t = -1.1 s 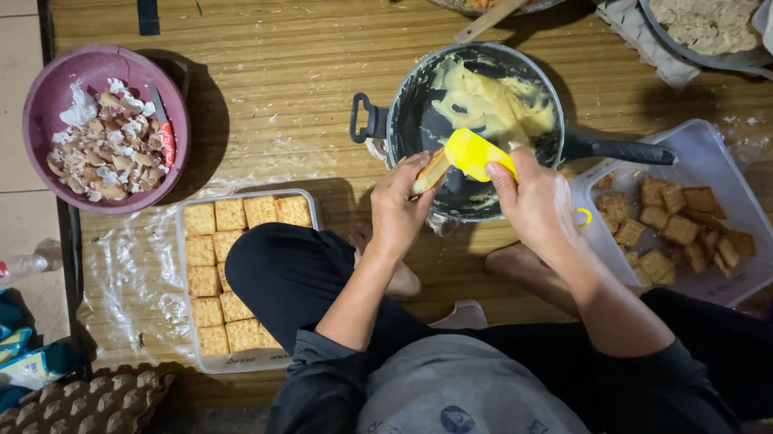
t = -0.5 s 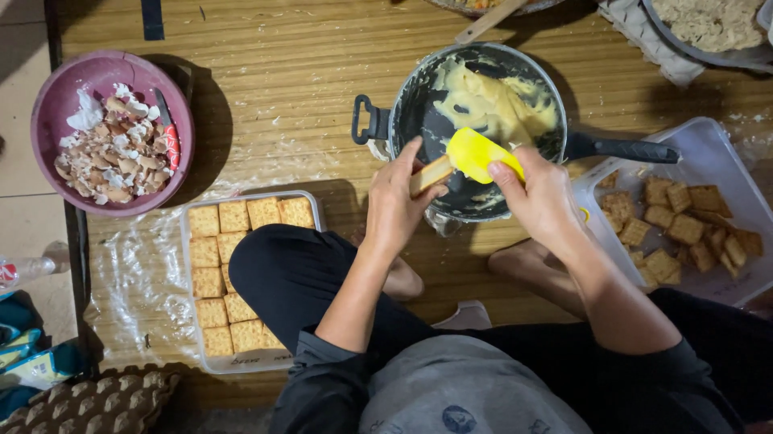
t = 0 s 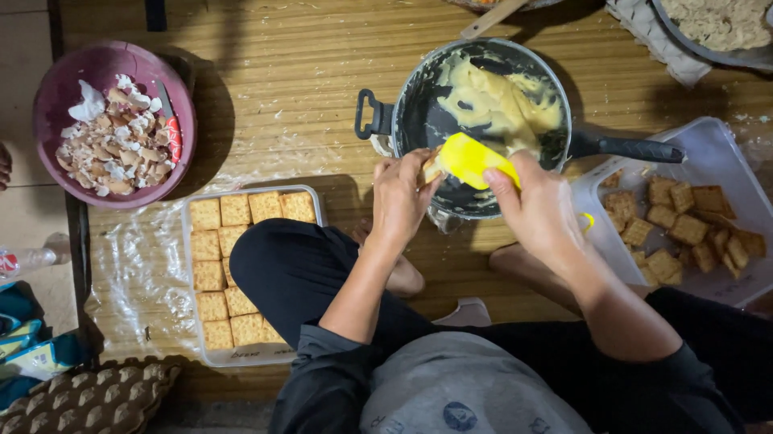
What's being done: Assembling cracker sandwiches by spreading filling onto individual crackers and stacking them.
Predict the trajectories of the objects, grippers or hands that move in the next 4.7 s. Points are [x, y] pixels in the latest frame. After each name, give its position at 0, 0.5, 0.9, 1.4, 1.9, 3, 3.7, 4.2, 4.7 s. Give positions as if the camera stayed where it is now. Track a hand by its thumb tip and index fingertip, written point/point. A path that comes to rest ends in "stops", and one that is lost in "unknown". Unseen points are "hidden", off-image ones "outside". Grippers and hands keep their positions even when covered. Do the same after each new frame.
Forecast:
yellow spatula: [479, 163] [477, 168] [493, 155] [549, 184] [507, 164] [554, 184] [488, 172] [505, 162] [560, 184]
cracker sandwich with filling: [432, 169] [434, 174] [445, 171] [426, 166] [446, 173] [445, 167] [446, 178] [457, 175] [439, 171]
left hand: [442, 179]/[428, 158] [450, 184]/[437, 163] [455, 181]/[443, 162] [438, 167]/[414, 154] [461, 181]/[445, 163] [456, 173]/[444, 157] [454, 177]/[450, 161] [465, 178]/[454, 163] [457, 181]/[429, 159]
right hand: [489, 173]/[507, 176] [489, 178]/[507, 180] [503, 167]/[522, 171] [558, 190]/[566, 197] [516, 175]/[541, 179] [562, 186]/[580, 195] [493, 179]/[516, 179] [509, 172]/[532, 176] [564, 186]/[587, 199]

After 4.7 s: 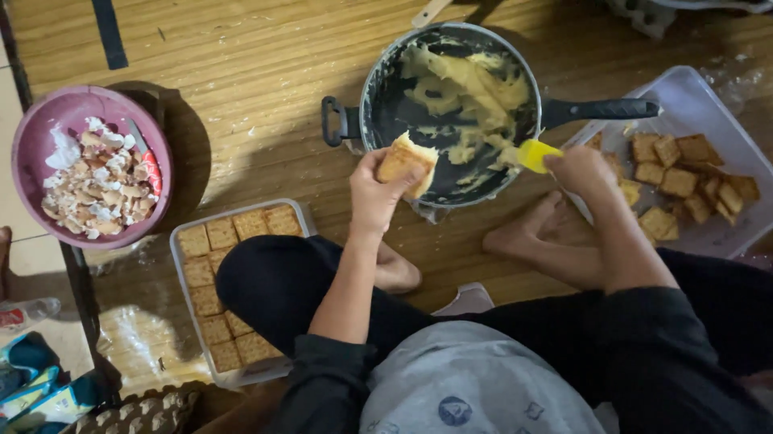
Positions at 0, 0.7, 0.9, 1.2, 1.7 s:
yellow spatula: [540, 157] [438, 162] [450, 155] [441, 162] [493, 137]
left hand: [426, 173]/[397, 155] [421, 171]/[407, 153] [423, 171]/[408, 153] [420, 171]/[409, 151] [437, 171]/[421, 153]
right hand: [544, 158]/[569, 168] [446, 167]/[472, 165] [454, 162]/[481, 161] [446, 169]/[472, 169] [496, 144]/[521, 152]

